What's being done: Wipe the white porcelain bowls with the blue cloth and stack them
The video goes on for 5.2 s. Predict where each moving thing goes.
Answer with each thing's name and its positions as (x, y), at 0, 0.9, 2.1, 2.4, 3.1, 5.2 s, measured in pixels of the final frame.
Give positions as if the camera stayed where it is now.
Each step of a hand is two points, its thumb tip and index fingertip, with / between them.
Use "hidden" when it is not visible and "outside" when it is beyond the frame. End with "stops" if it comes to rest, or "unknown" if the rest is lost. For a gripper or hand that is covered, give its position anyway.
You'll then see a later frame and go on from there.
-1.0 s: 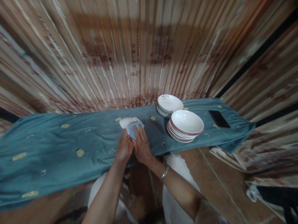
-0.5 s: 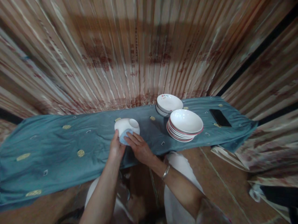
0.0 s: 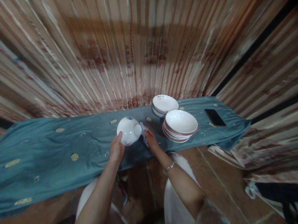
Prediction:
light blue cloth: (144, 133) (136, 118) (140, 126) (138, 127) (139, 127) (150, 138)
left hand: (122, 130)/(125, 130) (132, 133)/(133, 132) (125, 130)/(128, 129) (124, 130)/(127, 128) (125, 130)/(127, 128) (140, 139)/(140, 141)
right hand: (144, 129)/(140, 126) (140, 122)/(136, 114) (139, 134)/(139, 124) (139, 136)/(135, 127) (142, 133)/(137, 125) (150, 129)/(151, 135)

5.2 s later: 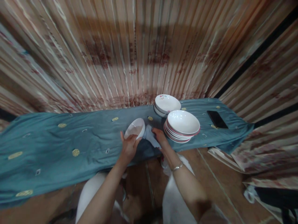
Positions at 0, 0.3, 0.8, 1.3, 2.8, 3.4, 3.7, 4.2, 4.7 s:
white porcelain bowl: (135, 130) (137, 130) (139, 133) (130, 131) (132, 137) (134, 138) (131, 137) (131, 138) (136, 139)
light blue cloth: (151, 136) (149, 143) (149, 146) (146, 142) (137, 136) (129, 138) (131, 142) (136, 136) (128, 133)
left hand: (141, 137)/(141, 139) (143, 140)/(145, 141) (137, 139)/(127, 127) (121, 135)/(122, 131) (128, 141)/(122, 132) (126, 142)/(123, 133) (125, 142)/(121, 132) (127, 142)/(121, 132) (127, 141)/(125, 133)
right hand: (152, 128)/(152, 134) (147, 129)/(148, 131) (150, 131)/(151, 136) (147, 127)/(147, 132) (141, 138)/(138, 138) (126, 144)/(124, 142) (131, 150)/(129, 151) (140, 138)/(137, 140) (128, 136)/(127, 131)

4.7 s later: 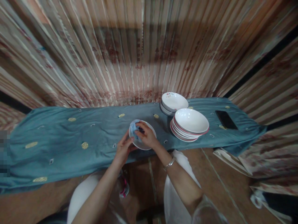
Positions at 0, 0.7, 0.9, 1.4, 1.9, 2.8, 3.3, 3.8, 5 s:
white porcelain bowl: (142, 135) (138, 134) (138, 133) (139, 133) (137, 126) (194, 111) (190, 116) (189, 117) (192, 118)
light blue cloth: (135, 129) (141, 134) (140, 130) (135, 139) (156, 154) (208, 130) (206, 132) (205, 131) (141, 124)
left hand: (134, 137)/(131, 129) (134, 138)/(128, 128) (135, 138)/(128, 128) (131, 136)/(128, 128) (127, 130)/(127, 123) (180, 115)/(184, 108) (179, 118)/(181, 114) (179, 118)/(179, 114) (142, 135)/(140, 124)
right hand: (135, 131)/(133, 127) (144, 138)/(142, 138) (142, 133)/(140, 131) (132, 141)/(131, 142) (153, 144)/(150, 147) (210, 120)/(208, 108) (207, 123)/(200, 115) (204, 123)/(199, 116) (141, 127)/(139, 120)

